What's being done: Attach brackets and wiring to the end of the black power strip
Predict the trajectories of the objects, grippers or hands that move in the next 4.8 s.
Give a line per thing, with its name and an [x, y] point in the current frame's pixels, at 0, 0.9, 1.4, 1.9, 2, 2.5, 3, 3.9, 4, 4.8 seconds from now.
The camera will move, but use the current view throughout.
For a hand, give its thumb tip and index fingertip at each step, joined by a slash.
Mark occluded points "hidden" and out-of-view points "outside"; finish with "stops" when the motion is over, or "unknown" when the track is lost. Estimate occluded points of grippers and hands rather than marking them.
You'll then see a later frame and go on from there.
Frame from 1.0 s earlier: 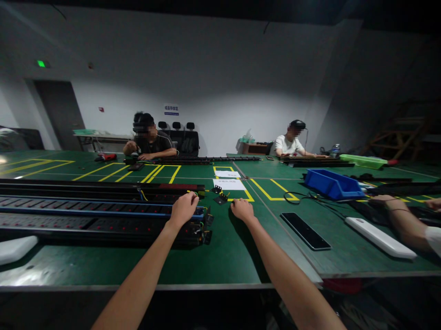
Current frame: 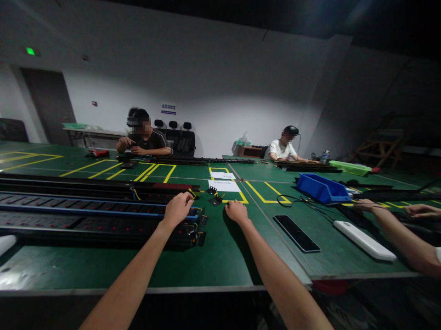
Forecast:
left hand: [192, 201]/[192, 201] [187, 199]/[187, 200] [188, 201]/[188, 203] [189, 202]/[189, 204] [189, 201]/[189, 204] [184, 196]/[185, 193] [182, 195]/[183, 192] [184, 194]/[184, 192] [184, 194]/[184, 192] [189, 193]/[187, 197]

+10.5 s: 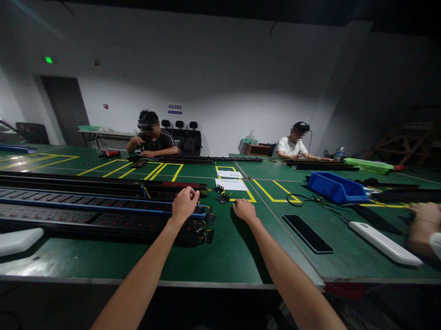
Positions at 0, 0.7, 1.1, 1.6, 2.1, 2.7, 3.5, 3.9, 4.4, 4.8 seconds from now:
thin yellow wire lead: [195, 192] [195, 192] [195, 192] [195, 192] [195, 193] [196, 192] [197, 191] [191, 187] stops
left hand: [198, 192]/[194, 197] [198, 192]/[195, 197] [198, 192]/[194, 198] [198, 192]/[195, 198] [198, 192]/[195, 198] [198, 192]/[195, 197] [197, 193]/[195, 193] [193, 187]/[192, 188] stops

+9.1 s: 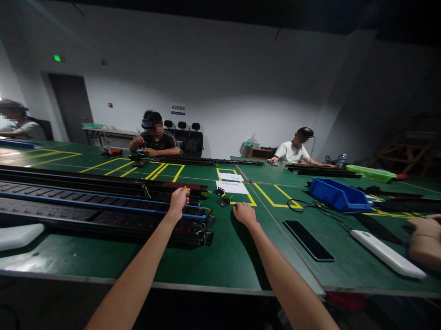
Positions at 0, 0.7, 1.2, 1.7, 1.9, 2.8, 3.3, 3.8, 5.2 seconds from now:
left hand: [189, 192]/[190, 191] [190, 192]/[190, 192] [190, 192]/[190, 191] [190, 192]/[190, 191] [191, 191]/[190, 191] [190, 192]/[190, 191] [190, 191]/[191, 191] [195, 193]/[194, 190] [198, 191]/[193, 192]

